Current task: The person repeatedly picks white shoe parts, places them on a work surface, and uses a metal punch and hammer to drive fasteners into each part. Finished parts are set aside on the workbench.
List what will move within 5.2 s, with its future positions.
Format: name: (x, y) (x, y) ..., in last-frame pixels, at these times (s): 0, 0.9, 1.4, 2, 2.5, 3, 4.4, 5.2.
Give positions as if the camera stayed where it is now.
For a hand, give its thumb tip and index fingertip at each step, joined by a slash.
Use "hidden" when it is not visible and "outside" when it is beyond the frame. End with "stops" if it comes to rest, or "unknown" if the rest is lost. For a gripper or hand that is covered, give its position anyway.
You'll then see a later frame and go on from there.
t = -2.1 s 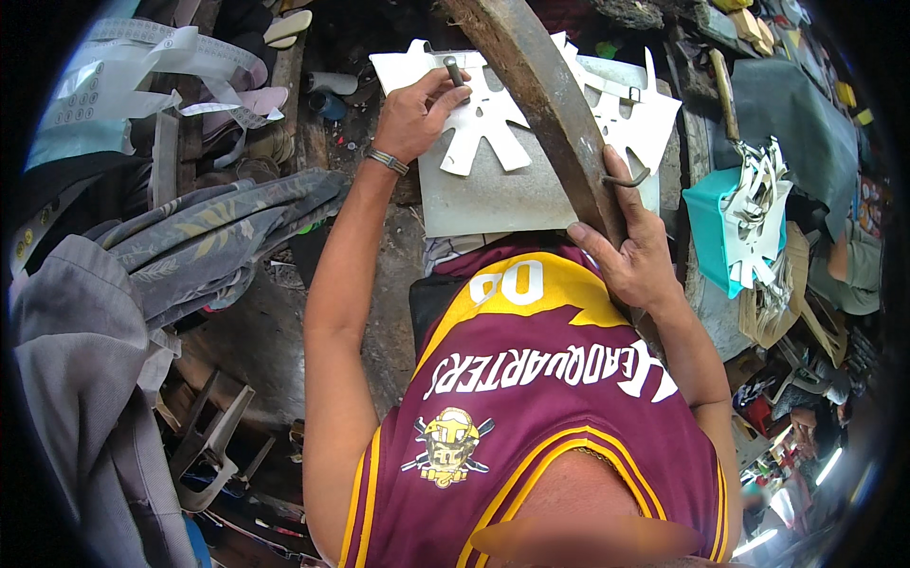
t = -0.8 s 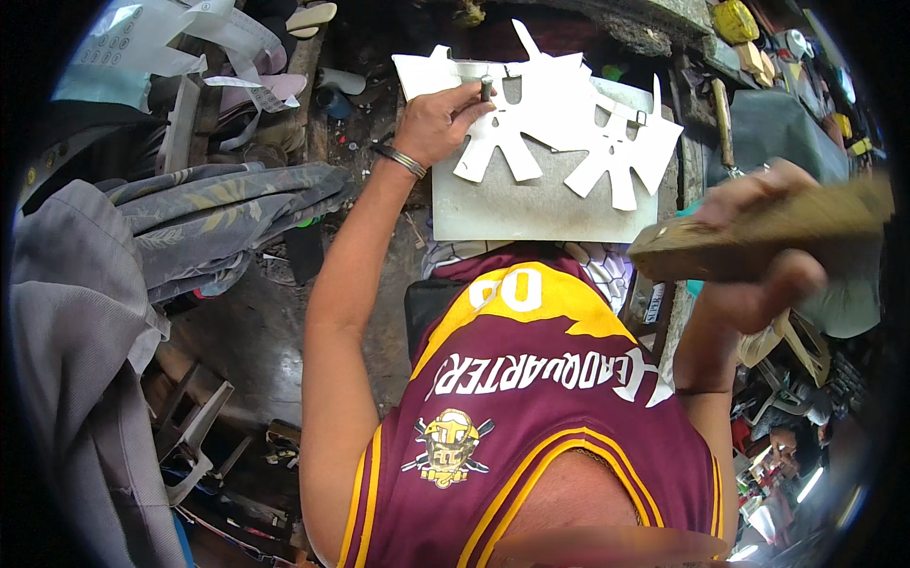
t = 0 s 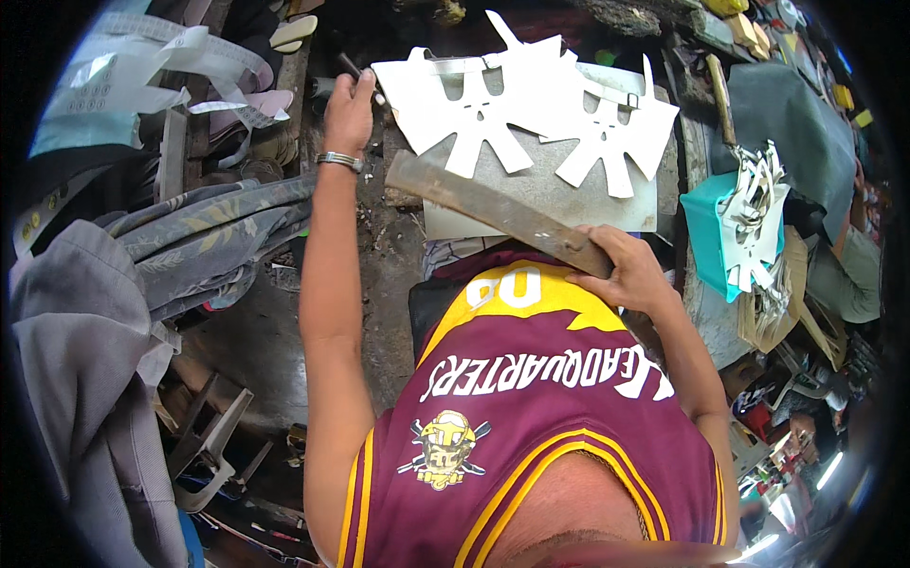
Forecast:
dark metal hole punch: (351, 68) (549, 24) (503, 89) (499, 89) (486, 106) (433, 127) (402, 116) (374, 93)
wooden club with bent nail: (500, 213) (524, 252) stops
white sandal upper with buckle: (479, 115) (597, 99) (556, 124) (755, 228) stops
white sandal upper with buckle: (604, 135) (652, 128) (647, 116) (789, 259) hidden hidden hidden hidden
white sandal upper with buckle: hidden hidden hidden hidden hidden outside (487, 136) (467, 122)
white sandal upper with buckle: hidden hidden hidden hidden hidden hidden (574, 88) (616, 145)
left hand: (370, 68)/(377, 80) (545, 17)/(556, 21) (514, 90)/(514, 86) (512, 80)/(505, 73) (497, 108)/(502, 105) (438, 123)/(446, 124) (396, 108)/(409, 109) (390, 96)/(383, 106)
right hand: (574, 278)/(579, 227) (682, 142)/(671, 137) (640, 132)/(658, 122) (806, 259)/(813, 258) (707, 12)/outside outside (526, 133)/(521, 88) (619, 99)/(612, 91)

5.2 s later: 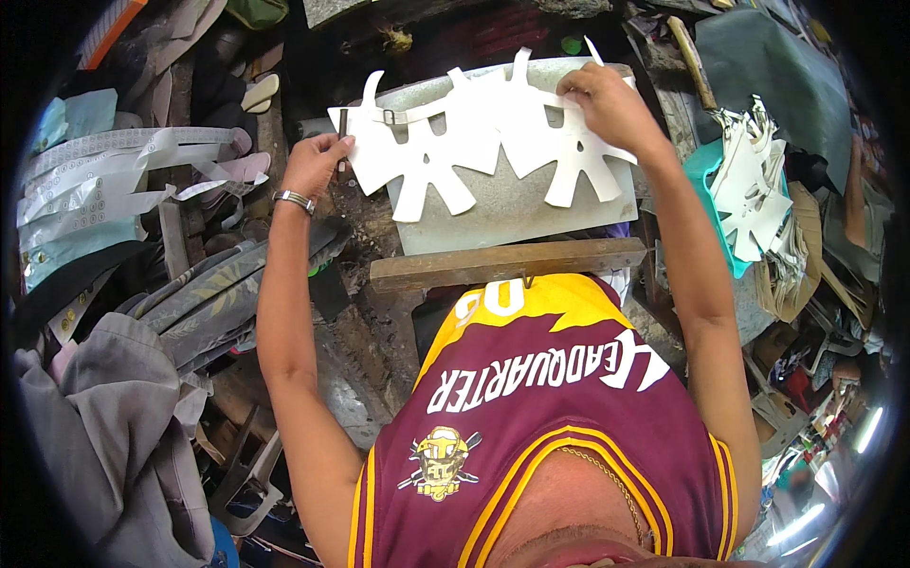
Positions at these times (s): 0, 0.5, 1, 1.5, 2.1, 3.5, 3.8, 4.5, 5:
dark metal hole punch: (343, 138) (318, 145) (315, 110) (511, 84) (553, 99) (565, 110) (573, 111) (549, 94) (530, 81)
wooden club with bent nail: (509, 263) (502, 263) (523, 255) (725, 184) (693, 170) (655, 160) (636, 159) (618, 153) (676, 173)
left hand: (357, 138)/(355, 148) (321, 139)/(329, 137) (324, 114)/(328, 97) (524, 103)/(522, 80) (561, 115)/(560, 100) (570, 126)/(568, 109) (568, 130)/(570, 110) (572, 131)/(570, 114) (547, 95)/(539, 87)
right hand: (575, 91)/(566, 84) (575, 271)/(551, 241) (589, 275)/(570, 234) (689, 208)/(703, 168) (652, 216)/(673, 170) (635, 235)/(668, 169) (637, 249)/(673, 183) (648, 245)/(677, 177) (657, 237)/(693, 175)

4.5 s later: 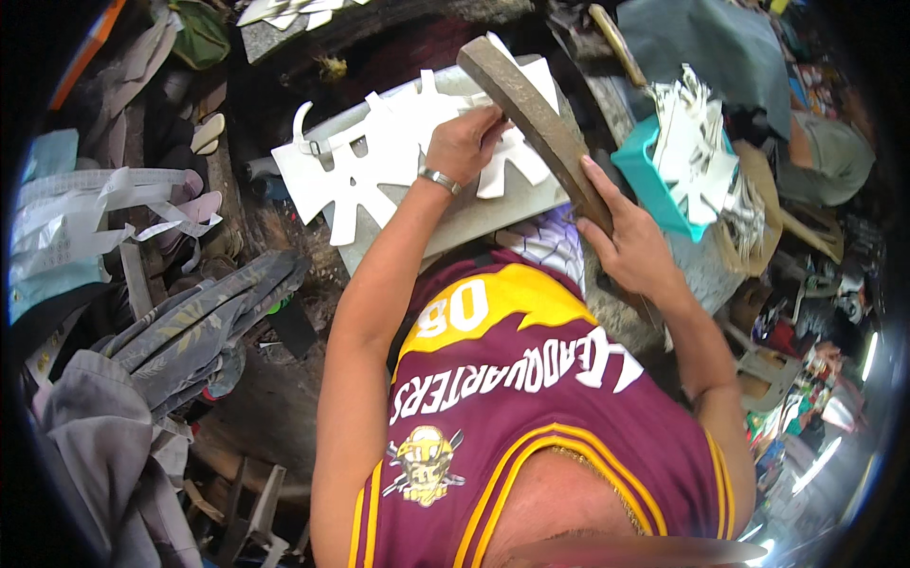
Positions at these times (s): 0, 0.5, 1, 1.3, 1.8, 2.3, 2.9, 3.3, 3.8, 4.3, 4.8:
dark metal hole punch: (480, 97) (460, 87) (466, 108) (469, 108) (472, 108) (480, 110) (488, 113) (460, 93) (319, 172) (343, 155) (353, 146)
wooden club with bent nail: (552, 139) (612, 147) (589, 156) (578, 150) (566, 150) (561, 148) (738, 234) (629, 128) (559, 118) (506, 127) (491, 137)
left hand: (507, 128)/(502, 113) (477, 97)/(469, 92) (477, 122)/(472, 111) (480, 124)/(475, 114) (482, 125)/(474, 117) (488, 129)/(482, 119) (491, 131)/(485, 118) (477, 113)/(461, 107) (329, 164)/(331, 163) (353, 163)/(354, 152) (367, 160)/(366, 149)
right hand: (596, 220)/(612, 149) (604, 210)/(629, 146) (584, 220)/(608, 151) (576, 223)/(601, 151) (570, 224)/(592, 151) (567, 227)/(583, 150) (757, 236)/(722, 148) (601, 191)/(651, 107) (560, 210)/(589, 121) (531, 229)/(539, 134) (522, 236)/(524, 144)

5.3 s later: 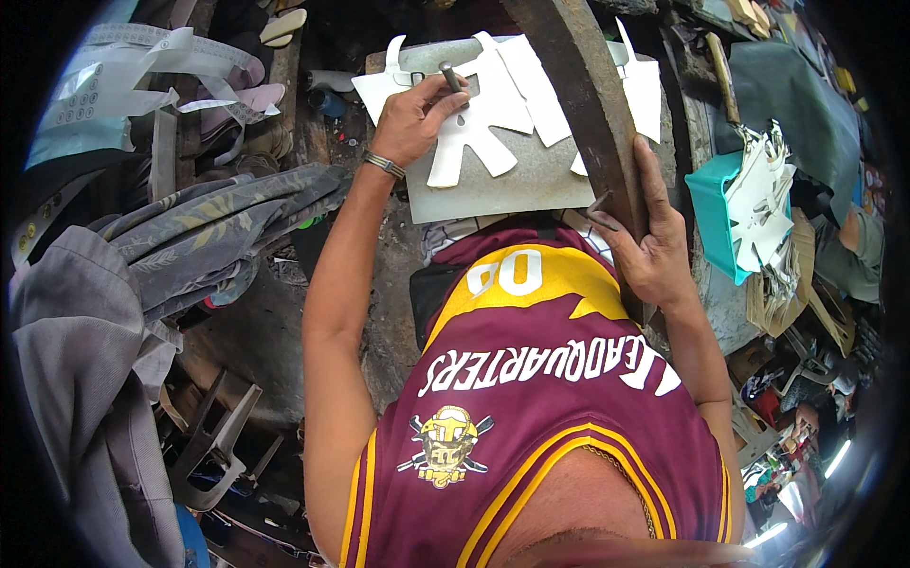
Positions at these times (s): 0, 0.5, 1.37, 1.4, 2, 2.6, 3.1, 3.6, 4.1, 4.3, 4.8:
dark metal hole punch: (452, 80) (458, 87) (439, 64) (430, 61) (428, 84) (436, 84) (448, 88) (386, 75) (345, 50) outside (511, 50)
wooden club with bent nail: (597, 114) (567, 107) (607, 92) (610, 94) (573, 104) (550, 108) (759, 226) (553, 88) (499, 215) (498, 212) (521, 227)
white sandal upper with buckle: (462, 119) (462, 119) (462, 119) (462, 119) (462, 119) (462, 119) (462, 119) (462, 119) (453, 97) (534, 23) (628, 101)
left hand: (462, 98)/(463, 87) (467, 102)/(467, 86) (458, 83)/(450, 80) (453, 80)/(446, 76) (438, 101)/(441, 88) (446, 104)/(446, 92) (453, 107)/(449, 93) (396, 73)/(404, 79) (357, 41)/(353, 50) outside (515, 33)/(519, 39)
right hand: (605, 223)/(634, 136) (587, 222)/(609, 136) (608, 194)/(635, 96) (608, 196)/(636, 98) (593, 218)/(614, 124) (577, 221)/(594, 133) (781, 233)/(734, 131) (579, 213)/(604, 126) (541, 257)/(544, 213) (546, 246)/(549, 213) (603, 264)/(591, 234)

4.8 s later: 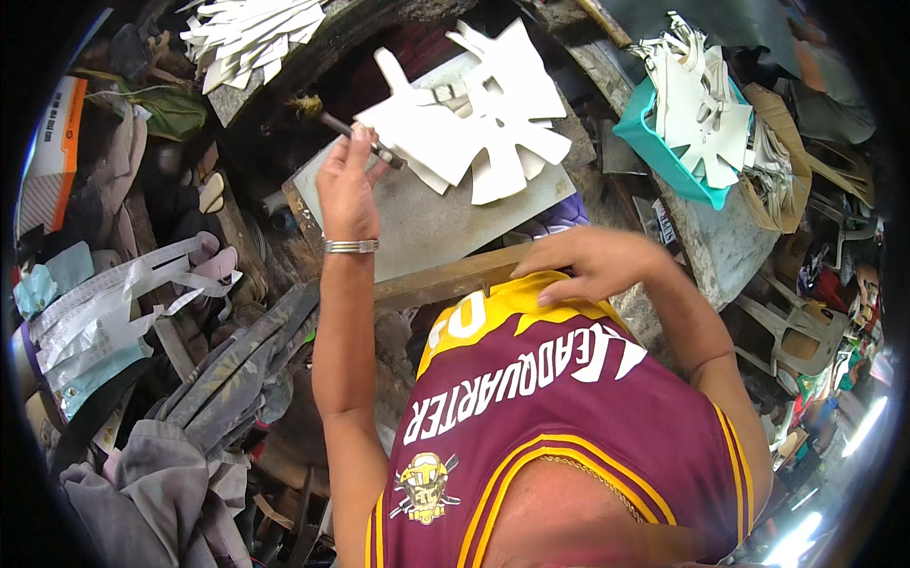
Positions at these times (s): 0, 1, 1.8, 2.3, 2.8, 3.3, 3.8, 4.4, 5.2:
dark metal hole punch: (361, 141) (398, 185) (400, 189) (404, 189) (407, 194) (409, 194) (407, 194) (411, 189) (349, 192)
white sandal upper with buckle: (462, 131) (437, 141) (682, 134) stops
white sandal upper with buckle: (519, 88) (491, 91) hidden hidden hidden hidden hidden hidden hidden
white sandal upper with buckle: hidden hidden hidden hidden hidden hidden outside outside (401, 215)
white sandal upper with buckle: hidden hidden hidden hidden hidden hidden hidden outside (437, 126)
left hand: (353, 127)/(364, 124) (400, 178)/(404, 170) (399, 182)/(399, 169) (406, 184)/(413, 177) (412, 190)/(415, 189) (415, 192)/(418, 193) (414, 192)/(417, 191) (412, 186)/(413, 177) (349, 188)/(358, 190)
right hand: (536, 282)/(519, 257) (508, 114)/(522, 72) (770, 125)/(782, 108) outside outside outside outside outside (444, 55)/(452, 55)

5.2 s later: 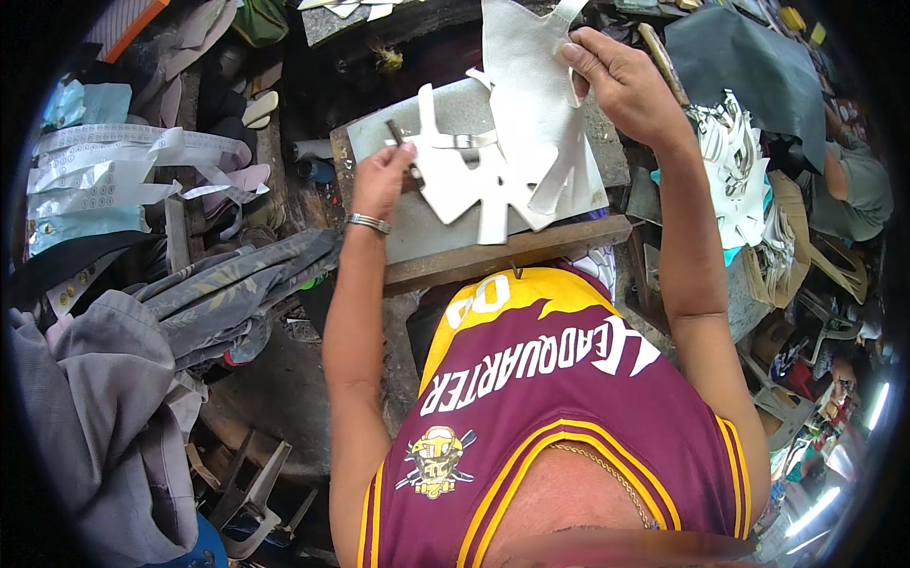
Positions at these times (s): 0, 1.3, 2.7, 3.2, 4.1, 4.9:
dark metal hole punch: (404, 151) (315, 174) (484, 95) (474, 97) (489, 133) (479, 132)
wooden club with bent nail: (505, 253) (501, 255) (671, 134) (658, 134) (566, 115) (592, 132)
white sandal upper with buckle: (476, 173) (417, 172) stops
white sandal upper with buckle: (540, 106) (533, 142) stops
left hand: (407, 146)/(411, 153) (311, 166)/(321, 162) (496, 102)/(495, 96) (484, 100)/(485, 97) (509, 134)/(506, 123) (491, 132)/(490, 123)
right hand: (563, 54)/(562, 59) (548, 255)/(530, 236) (631, 214)/(638, 186) (639, 197)/(629, 177) (532, 141)/(550, 118) (559, 156)/(570, 137)

